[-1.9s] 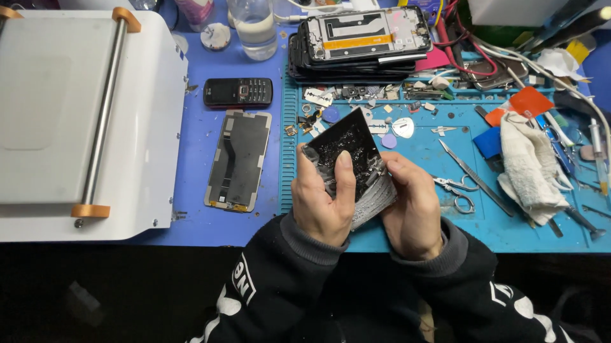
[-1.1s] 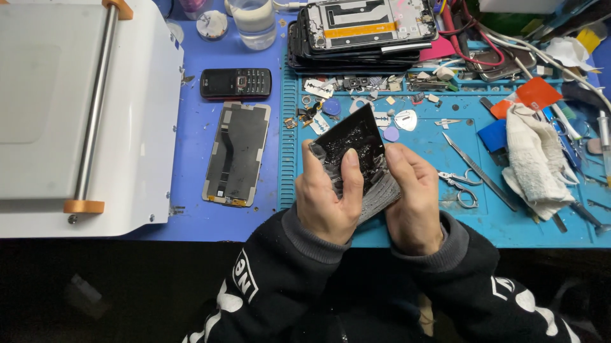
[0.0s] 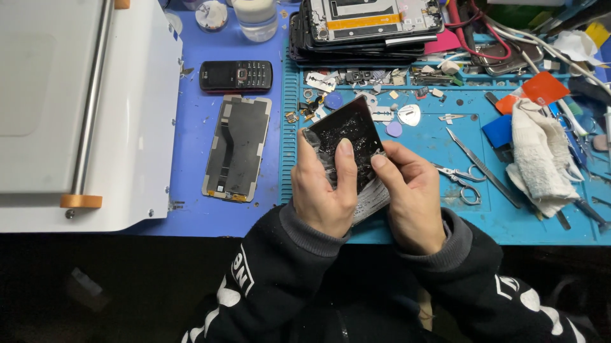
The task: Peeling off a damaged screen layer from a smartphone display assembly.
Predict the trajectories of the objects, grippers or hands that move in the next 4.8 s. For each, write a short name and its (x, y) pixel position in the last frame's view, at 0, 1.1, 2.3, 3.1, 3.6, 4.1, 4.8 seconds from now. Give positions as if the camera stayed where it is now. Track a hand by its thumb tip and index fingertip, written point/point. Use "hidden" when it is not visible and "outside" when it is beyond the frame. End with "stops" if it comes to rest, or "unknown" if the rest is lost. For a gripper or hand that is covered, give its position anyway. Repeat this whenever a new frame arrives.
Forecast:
right hand: (377, 155)/(366, 154) (374, 156)/(366, 159) (380, 157)/(373, 171) (389, 160)/(370, 166) (384, 158)/(366, 169) (385, 161)/(367, 167) (383, 158)/(373, 177)

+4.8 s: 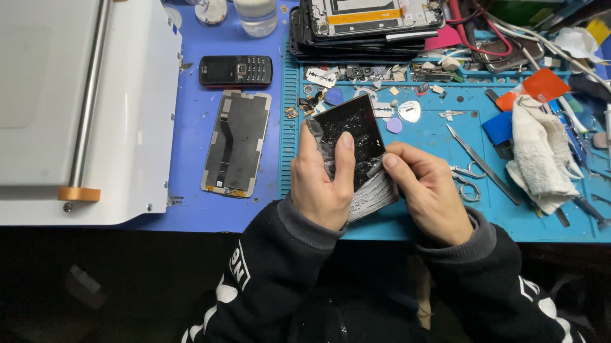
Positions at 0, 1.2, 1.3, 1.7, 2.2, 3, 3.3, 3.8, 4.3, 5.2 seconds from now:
black smartphone display with peeling grey layer: (357, 158) (363, 162) (368, 169) (361, 162) (359, 164) (360, 157) (361, 157) (364, 159) (365, 160) (357, 156)
left hand: (346, 135)/(347, 131) (355, 135)/(359, 140) (368, 140)/(369, 146) (348, 132)/(353, 136) (348, 132)/(350, 140) (349, 128)/(351, 122) (356, 136)/(353, 128) (356, 137)/(358, 129) (360, 138)/(359, 130) (347, 134)/(349, 130)
right hand: (384, 154)/(374, 173) (401, 152)/(376, 163) (410, 144)/(386, 163) (390, 155)/(371, 162) (388, 158)/(371, 168) (395, 150)/(377, 162) (392, 151)/(379, 168) (391, 152)/(376, 158) (402, 146)/(384, 157) (388, 156)/(378, 172)

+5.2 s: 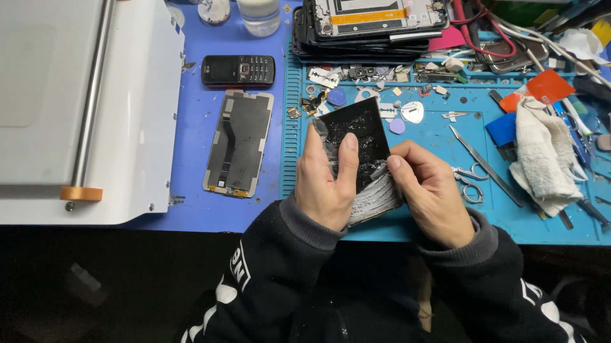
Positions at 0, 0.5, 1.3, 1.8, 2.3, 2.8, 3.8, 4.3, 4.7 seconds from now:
right hand: (391, 159)/(381, 176) (392, 157)/(381, 176) (386, 164)/(376, 174) (383, 167)/(373, 175) (384, 165)/(371, 173) (378, 163)/(371, 175) (377, 165)/(361, 165) (388, 158)/(370, 174) (382, 172)/(370, 175)

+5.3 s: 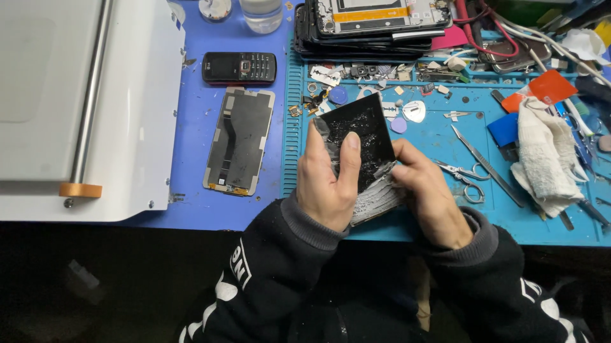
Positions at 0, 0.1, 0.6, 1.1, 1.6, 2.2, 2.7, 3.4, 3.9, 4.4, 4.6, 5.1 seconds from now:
left hand: (352, 133)/(354, 129) (354, 136)/(354, 133) (348, 133)/(349, 127) (345, 133)/(347, 123) (343, 129)/(346, 122) (346, 131)/(340, 109) (346, 125)/(351, 129) (341, 136)/(343, 123) (343, 131)/(340, 111) (345, 127)/(347, 124) (338, 127)/(344, 124) (341, 125)/(342, 117)
right hand: (398, 166)/(380, 170) (412, 147)/(391, 152) (390, 167)/(376, 172) (388, 159)/(373, 168) (388, 158)/(377, 173) (388, 158)/(371, 171) (388, 162)/(377, 181) (387, 167)/(372, 165) (383, 161)/(368, 174) (388, 156)/(374, 170) (384, 164)/(371, 168) (386, 157)/(371, 170)

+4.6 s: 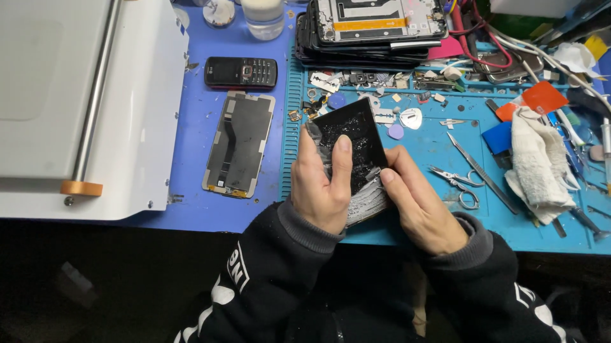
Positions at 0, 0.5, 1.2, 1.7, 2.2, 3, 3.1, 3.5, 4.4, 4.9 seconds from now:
left hand: (341, 134)/(345, 132) (343, 133)/(344, 126) (346, 139)/(343, 119) (346, 142)/(347, 137) (347, 143)/(347, 137) (347, 143)/(347, 134) (352, 146)/(348, 128) (350, 144)/(348, 129) (347, 145)/(347, 140) (347, 144)/(347, 136)
right hand: (383, 172)/(370, 176) (385, 166)/(371, 178) (383, 171)/(367, 164) (379, 175)/(364, 168) (378, 172)/(365, 168) (381, 187)/(363, 162) (386, 173)/(364, 163) (383, 184)/(364, 163) (378, 175)/(359, 159) (384, 171)/(364, 160)

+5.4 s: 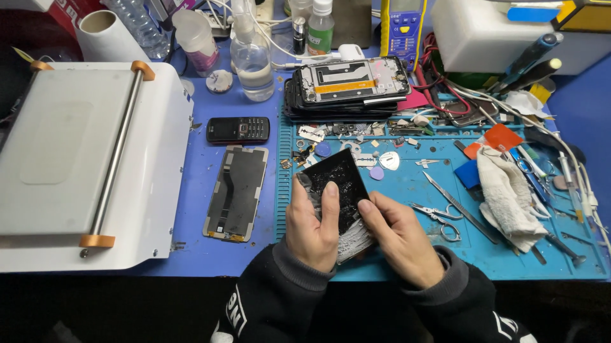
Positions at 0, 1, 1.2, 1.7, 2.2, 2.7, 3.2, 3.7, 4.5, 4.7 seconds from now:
right hand: (366, 205)/(364, 218) (371, 210)/(356, 219) (366, 207)/(359, 228) (368, 208)/(353, 207) (368, 205)/(353, 219) (371, 203)/(355, 214) (369, 208)/(357, 204) (350, 214)/(354, 215) (365, 201)/(363, 214) (355, 203)/(359, 215)

